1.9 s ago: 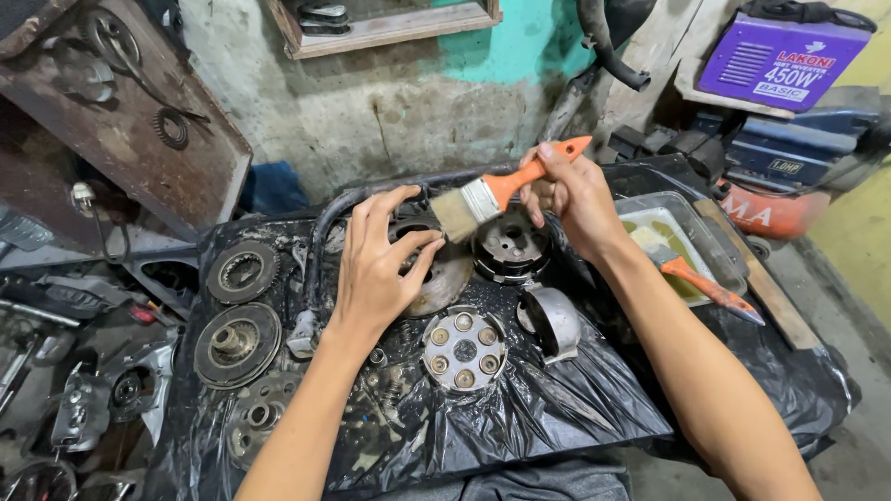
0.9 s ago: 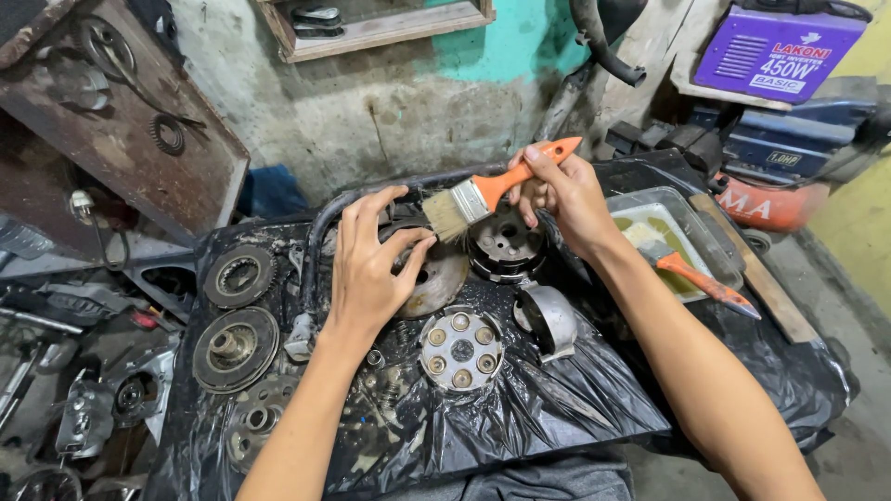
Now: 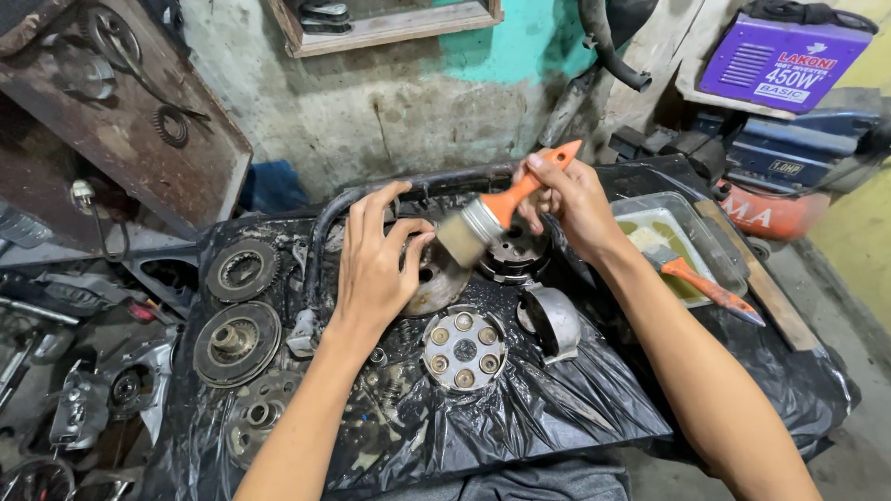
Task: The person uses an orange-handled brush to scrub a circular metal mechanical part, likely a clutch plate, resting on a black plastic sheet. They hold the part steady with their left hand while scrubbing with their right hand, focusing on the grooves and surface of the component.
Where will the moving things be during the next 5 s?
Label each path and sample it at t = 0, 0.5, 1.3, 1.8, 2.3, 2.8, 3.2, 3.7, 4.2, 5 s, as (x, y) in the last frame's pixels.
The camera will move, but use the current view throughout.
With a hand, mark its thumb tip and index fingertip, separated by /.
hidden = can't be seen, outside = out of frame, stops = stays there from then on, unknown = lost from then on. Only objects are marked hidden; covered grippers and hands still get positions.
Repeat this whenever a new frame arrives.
orange-handled paint brush: (504, 205) (502, 201) (506, 203) (506, 202) (505, 203) (505, 202) (517, 196) (517, 198) (491, 222) (501, 197)
small dark coil spring: (430, 231) (430, 250) (420, 318) (462, 317) (462, 319) (464, 312) (464, 320) stops
small dark coil spring: (402, 335) (402, 335) hidden hidden hidden hidden hidden hidden (424, 267) (423, 226)
left hand: (427, 230)/(424, 232) (415, 245)/(426, 246) (418, 323)/(413, 326) (462, 327)/(454, 327) (461, 328)/(450, 333) (472, 319)/(460, 315) (412, 336)/(390, 335) (400, 336)/(382, 335) (428, 275)/(416, 268) (420, 234)/(419, 203)
right hand: (531, 161)/(517, 175) (533, 157)/(516, 175) (535, 158)/(518, 176) (536, 158)/(519, 176) (534, 160)/(517, 178) (536, 159)/(519, 177) (549, 148)/(530, 168) (548, 151)/(529, 171) (515, 177)/(502, 192) (534, 160)/(519, 172)

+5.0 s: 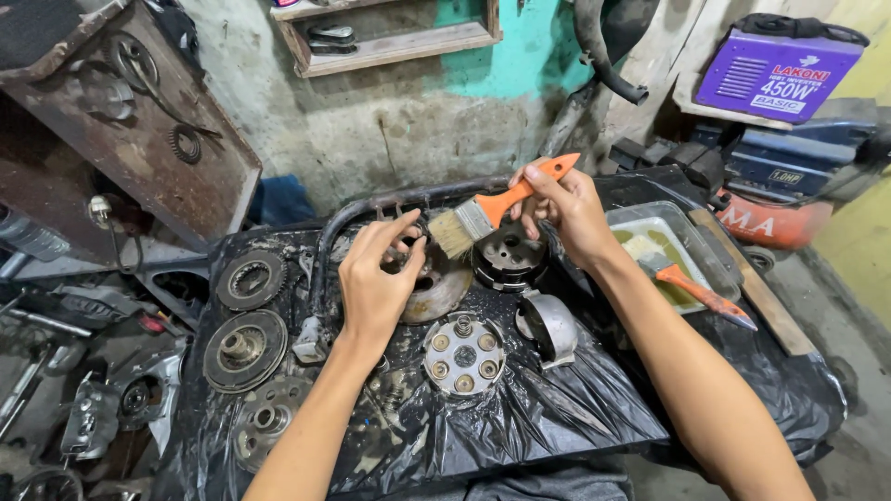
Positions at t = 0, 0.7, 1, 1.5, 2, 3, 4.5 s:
left hand: (420, 241)/(419, 212) (420, 243)/(415, 208) (422, 244)/(401, 192) stops

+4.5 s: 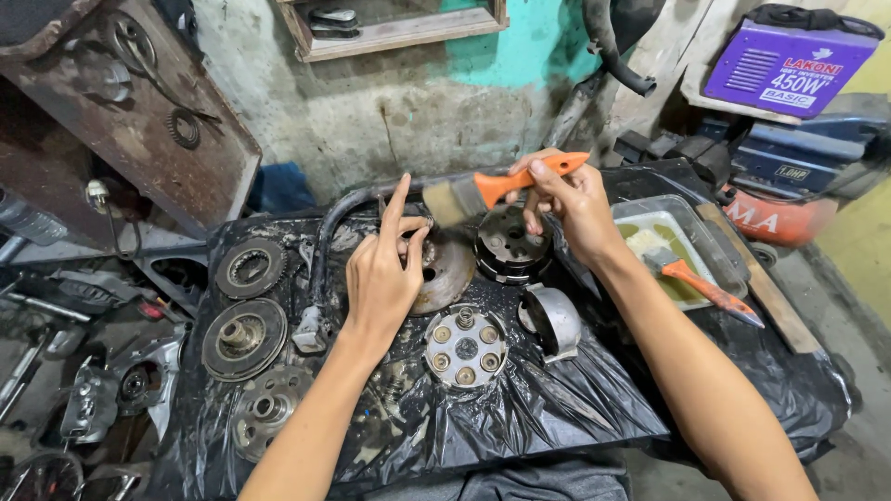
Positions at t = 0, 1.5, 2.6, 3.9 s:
orange-handled paint brush: (496, 188) (504, 204) (497, 187) (503, 204)

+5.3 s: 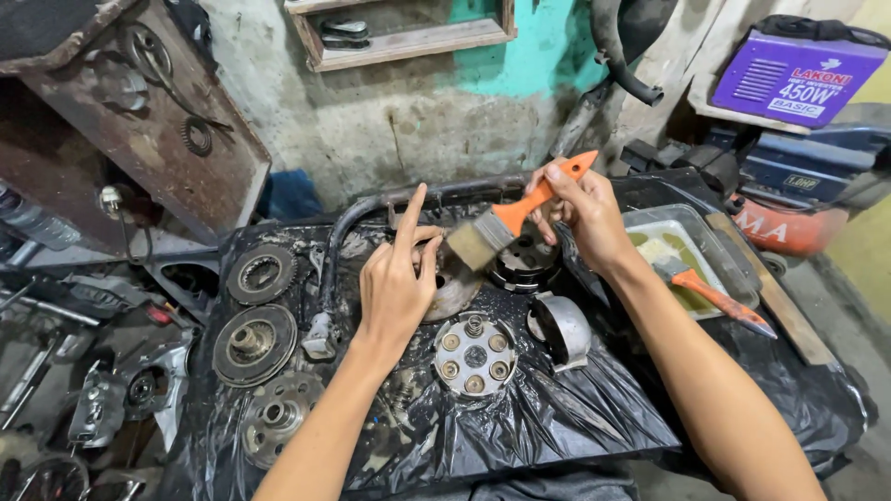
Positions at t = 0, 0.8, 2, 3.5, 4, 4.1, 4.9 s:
orange-handled paint brush: (515, 214) (509, 199) (519, 205) (517, 199) (517, 204) (513, 194) (517, 196)
left hand: (434, 239)/(423, 191) (436, 240)/(426, 193) (439, 239)/(439, 198) (443, 241)/(447, 205) (438, 237)/(438, 202) (440, 239)/(441, 205) (434, 237)/(429, 202)

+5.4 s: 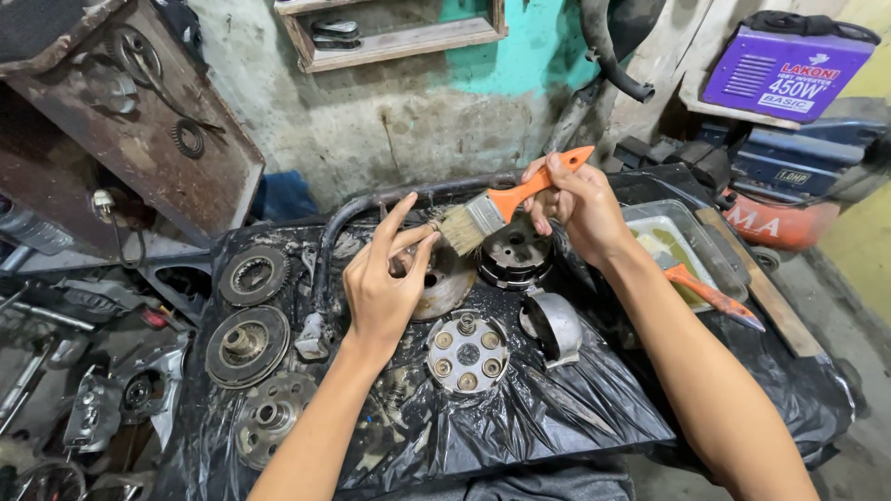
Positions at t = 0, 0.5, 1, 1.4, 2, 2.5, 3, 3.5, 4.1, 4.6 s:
small dark coil spring: (437, 227) (432, 225) (433, 226) (432, 227) (437, 227) (487, 310) (493, 333) (496, 334) (494, 334) (491, 339)
left hand: (431, 232)/(414, 198) (425, 232)/(410, 199) (427, 233)/(412, 199) (425, 234)/(412, 199) (424, 233)/(414, 197) (486, 319)/(506, 270) (487, 340)/(518, 288) (494, 336)/(520, 289) (500, 332)/(512, 289) (394, 358)/(405, 314)
right hand: (550, 158)/(524, 176) (548, 160)/(523, 174) (548, 159)/(523, 169) (543, 162)/(520, 173) (537, 169)/(519, 179) (525, 176)/(523, 182) (504, 193)/(508, 196) (504, 194)/(508, 196) (504, 194)/(507, 198) (511, 196)/(514, 198)

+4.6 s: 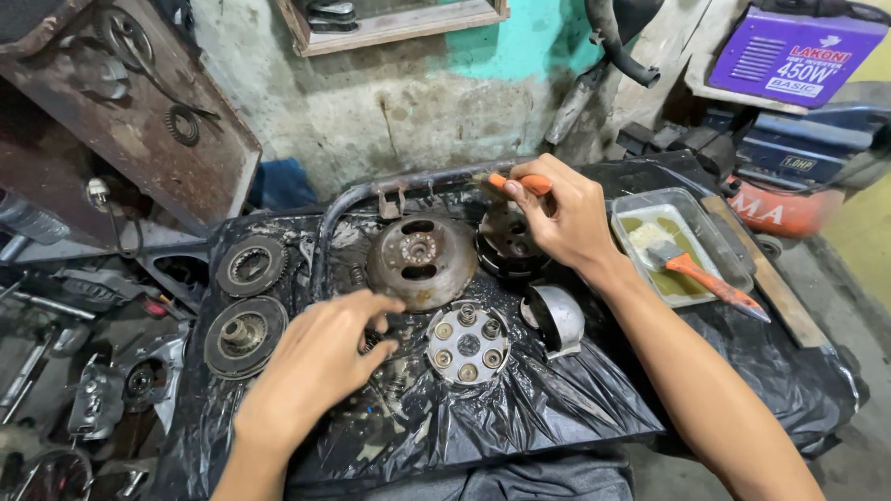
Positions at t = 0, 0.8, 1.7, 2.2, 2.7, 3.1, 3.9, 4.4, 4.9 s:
orange-handled paint brush: (505, 182) (504, 185) (561, 217) (546, 262) (540, 261) (539, 254) (513, 235) (521, 193) (522, 213)
small dark coil spring: (370, 341) hidden (462, 209) (448, 243) (445, 244) (449, 253) (421, 256) (435, 223) (441, 255)
left hand: (392, 348)/(402, 304) (397, 351)/(395, 316) (464, 215)/(461, 210) (446, 248)/(445, 246) (437, 250)/(436, 248) (437, 251)/(443, 253) (417, 265)/(417, 249) (434, 240)/(432, 227) (439, 268)/(435, 255)
right hand: (510, 183)/(513, 186) (511, 184)/(514, 185) (610, 218)/(590, 220) (588, 276)/(573, 271) (580, 283)/(568, 271) (579, 257)/(565, 253) (565, 201)/(546, 221) (565, 157)/(554, 183) (564, 169)/(550, 193)

